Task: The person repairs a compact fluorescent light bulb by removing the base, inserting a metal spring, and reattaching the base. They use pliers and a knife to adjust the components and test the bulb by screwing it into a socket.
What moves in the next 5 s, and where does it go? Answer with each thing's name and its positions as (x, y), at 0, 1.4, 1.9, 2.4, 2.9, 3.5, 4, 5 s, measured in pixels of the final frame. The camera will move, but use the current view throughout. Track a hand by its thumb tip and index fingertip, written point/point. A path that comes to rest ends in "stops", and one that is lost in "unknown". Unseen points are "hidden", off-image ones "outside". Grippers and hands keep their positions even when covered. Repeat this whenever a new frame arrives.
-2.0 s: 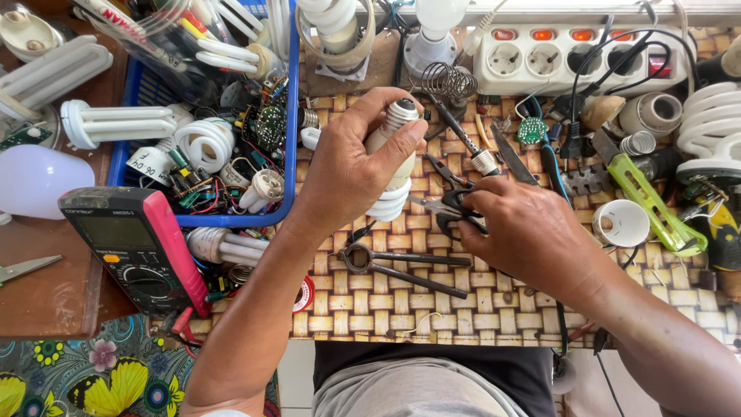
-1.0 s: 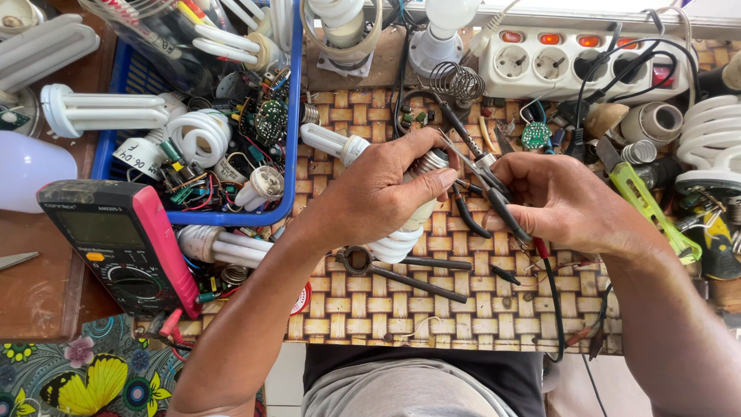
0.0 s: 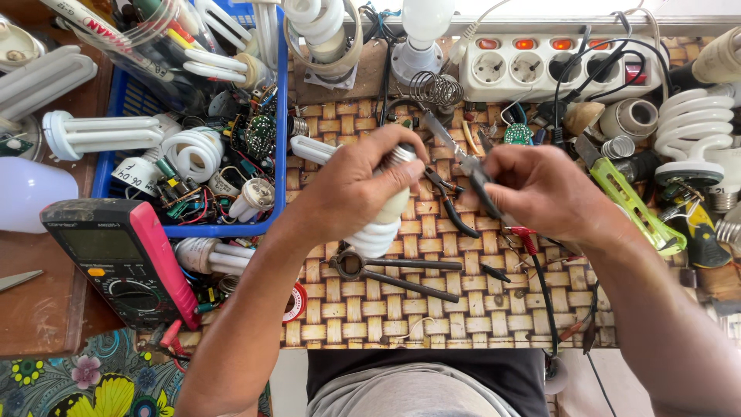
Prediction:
white spiral fluorescent bulb with screw base: (387, 204) (383, 154) (397, 160) (404, 160) (406, 161) (409, 168) (426, 187) (421, 178)
black-handled scissors: (468, 166) (428, 236) stops
black-handled needle-nose pliers: (448, 199) (492, 158) (471, 164) (466, 162) (467, 161) (479, 170) (498, 196) (481, 204)
left hand: (421, 169)/(425, 169) (433, 156)/(404, 134) (446, 171)/(407, 136) (448, 169)/(411, 143) (448, 166)/(416, 137) (458, 182)/(426, 145) (459, 184)/(437, 159) (454, 161)/(428, 154)
right hand: (468, 199)/(468, 206) (509, 158)/(514, 158) (467, 176)/(494, 174) (466, 175)/(485, 181) (466, 172)/(484, 179) (476, 179)/(496, 190) (483, 208)/(497, 223) (491, 212)/(482, 242)

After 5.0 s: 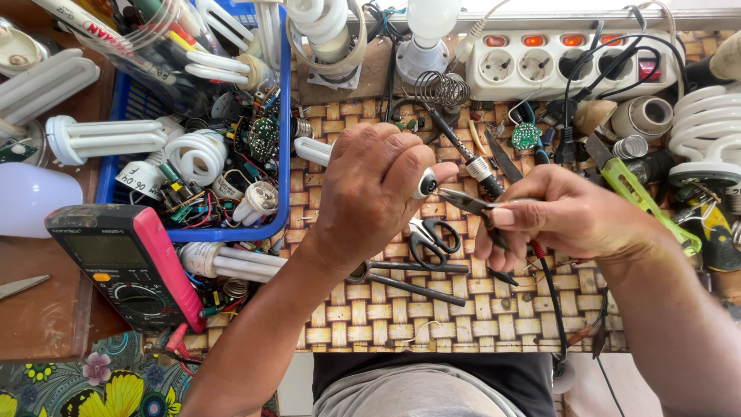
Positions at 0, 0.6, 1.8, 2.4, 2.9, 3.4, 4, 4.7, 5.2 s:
white spiral fluorescent bulb with screw base: (421, 185) (442, 198) (406, 185) (421, 200) (421, 200) (422, 200) (424, 199) (430, 194) (438, 209)
black-handled needle-nose pliers: (484, 212) (495, 175) (472, 229) stops
small round green circuit board: (526, 136) (526, 136) (526, 136) (565, 125) (558, 159) (534, 169) stops
tiny metal contact pin: hidden hidden hidden hidden hidden hidden hidden (523, 152) (482, 183)
left hand: (456, 168)/(429, 162) (445, 166)/(436, 181) (448, 185)/(430, 146) (463, 210)/(444, 161) (461, 208)/(442, 163) (462, 208)/(436, 175) (462, 207)/(439, 170) (463, 207)/(452, 167) (467, 209)/(458, 180)
right hand: (494, 219)/(485, 249) (453, 201)/(456, 195) (523, 146)/(530, 122) (560, 138)/(554, 111) (566, 173)/(544, 146) (544, 128)/(549, 125) (539, 126)/(538, 129) (528, 149)/(520, 153) (488, 179)/(472, 181)

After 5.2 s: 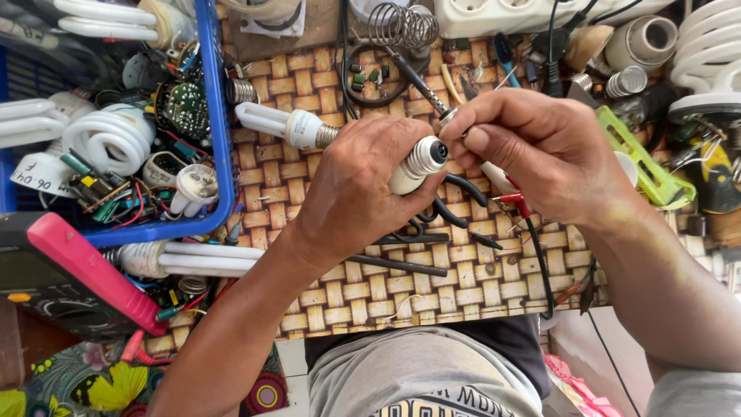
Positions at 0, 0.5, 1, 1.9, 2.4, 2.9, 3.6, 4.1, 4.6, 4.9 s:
white spiral fluorescent bulb with screw base: (412, 171) (415, 174) (413, 170) (416, 174) (414, 171) (414, 168) (408, 140) (397, 141) (401, 144) (407, 151)
wooden-handled knife: (469, 89) (469, 89) (469, 89) (469, 89) (469, 89) (469, 89) (469, 89) (469, 89) (469, 89) (512, 128)
tiny metal contact pin: (462, 136) (453, 156) (452, 151) (460, 147) (449, 140) hidden hidden hidden hidden hidden
left hand: (446, 168)/(433, 134) (449, 165)/(436, 133) (442, 157)/(431, 132) (449, 159)/(436, 146) (451, 157)/(430, 135) (434, 164)/(428, 132) (434, 142)/(415, 113) (425, 143)/(406, 109) (429, 146)/(409, 112) (433, 150)/(417, 121)
right hand: (469, 130)/(450, 134) (453, 167)/(458, 144) (451, 151)/(452, 138) (461, 150)/(471, 143) (474, 133)/(439, 125) (480, 111)/(470, 98) (517, 79)/(507, 83) (478, 113)/(498, 108) (505, 136)/(523, 134) (505, 150)/(532, 131)

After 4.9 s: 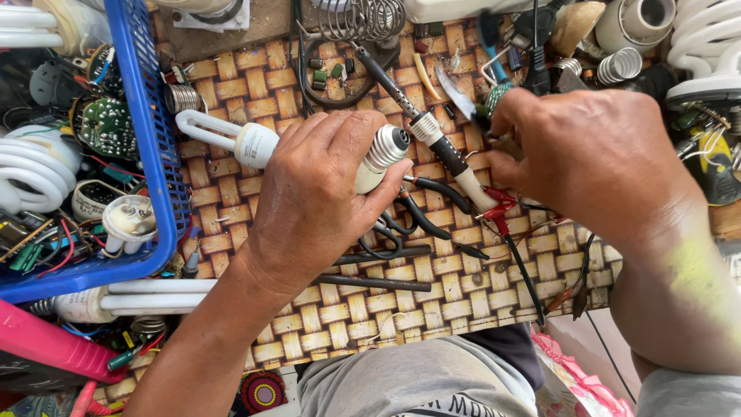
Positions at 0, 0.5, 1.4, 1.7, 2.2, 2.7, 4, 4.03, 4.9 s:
white spiral fluorescent bulb with screw base: (374, 166) (376, 167) (377, 167) (386, 178) (399, 188) (407, 183) (344, 155) (341, 154) (339, 164)
black-handled needle-nose pliers: (427, 202) (427, 202) (427, 202) (427, 202) (427, 202) (427, 202) (410, 197) (411, 197) (454, 175)
wooden-handled knife: (492, 130) (542, 91) (478, 56) stops
tiny metal contact pin: hidden hidden hidden (459, 127) (435, 175) (435, 179) (361, 123) (358, 121) (363, 149)
left hand: (404, 162)/(382, 132) (405, 163)/(384, 132) (406, 165)/(385, 134) (417, 172)/(397, 133) (422, 174)/(410, 153) (416, 170)/(405, 148) (381, 136)/(354, 116) (380, 136)/(351, 115) (374, 161)/(347, 117)
right hand: (486, 151)/(514, 128) (542, 108)/(563, 85) (498, 129)/(500, 126) (469, 130)/(471, 120) (448, 175)/(444, 172) (440, 184)/(446, 177) (406, 236)/(425, 195) (404, 237)/(424, 197) (462, 199)/(474, 128)

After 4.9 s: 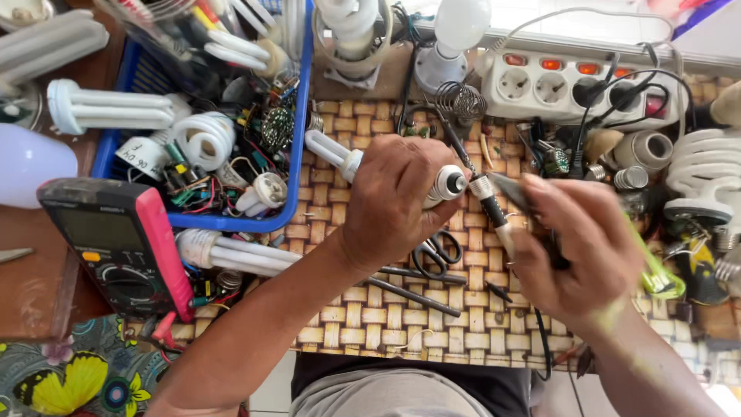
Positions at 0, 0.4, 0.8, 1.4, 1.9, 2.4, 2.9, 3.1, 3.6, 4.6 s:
white spiral fluorescent bulb with screw base: (440, 188) (455, 198) (452, 198) (434, 182) (437, 191) (447, 190) (455, 205) (469, 203) (471, 212) (471, 222)
black-handled needle-nose pliers: (527, 205) (510, 203) (552, 203) (482, 229) (508, 244) (508, 244) (508, 244) (508, 244) hidden hidden
wooden-handled knife: (527, 148) (527, 148) (527, 148) (527, 148) (527, 148) (562, 178) (521, 184) (494, 220) (473, 232) (474, 242)
tiny metal contact pin: (460, 182) (464, 187) (468, 193) (446, 159) (447, 159) (460, 162) (468, 191) hidden hidden hidden
left hand: (467, 190)/(453, 160) (477, 207)/(467, 168) (479, 195)/(462, 172) (459, 175)/(450, 162) (464, 179)/(451, 177) (475, 184)/(466, 171) (476, 209)/(476, 187) (486, 238)/(479, 186) (492, 249)/(473, 193) (501, 262)/(471, 202)
right hand: (519, 230)/(535, 187) (500, 203)/(505, 188) (521, 225)/(547, 181) (459, 242)/(457, 196) (614, 155)/(619, 155) (565, 200)/(565, 186) (534, 219)/(515, 180) (515, 249)/(492, 187) (494, 254)/(482, 193) (491, 262)/(479, 204)

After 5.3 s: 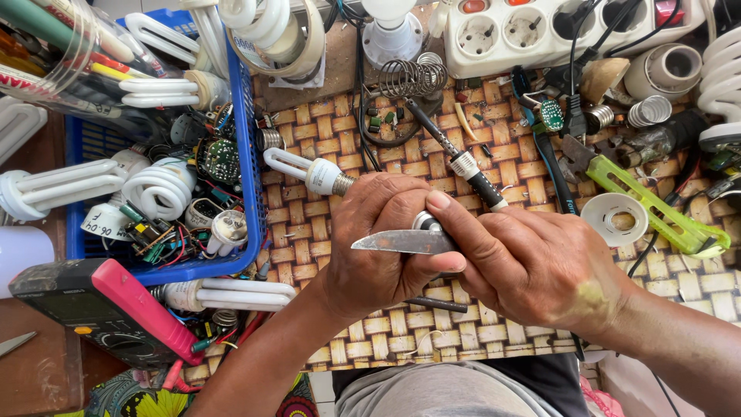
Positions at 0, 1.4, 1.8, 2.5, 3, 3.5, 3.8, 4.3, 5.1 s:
white spiral fluorescent bulb with screw base: (425, 227) (428, 222) (430, 223) (429, 232) (426, 231) (425, 227) (437, 202) (429, 200) (422, 218)
wooden-handled knife: (438, 242) (440, 235) (440, 236) (442, 248) (439, 246) (444, 224) (510, 162) (549, 200) (549, 200)
tiny metal contact pin: hidden hidden hidden hidden hidden hidden (449, 179) (441, 187) (430, 194)
lime green utility cutter: (648, 203) (648, 203) (648, 203) (648, 203) (648, 203) (648, 203) (648, 203) (575, 152) (524, 149)
left hand: (455, 269)/(435, 207) (453, 259)/(436, 199) (458, 258)/(440, 204) (462, 273)/(444, 216) (467, 267)/(434, 209) (470, 257)/(444, 202) (470, 200)/(456, 176) (461, 204)/(454, 179) (452, 220)/(443, 197)
right hand: (446, 259)/(439, 196) (444, 256)/(439, 192) (448, 256)/(443, 194) (450, 260)/(441, 198) (462, 242)/(433, 195) (466, 239)/(442, 186) (510, 175)/(529, 178) (591, 172)/(605, 173) (537, 159)/(519, 128)

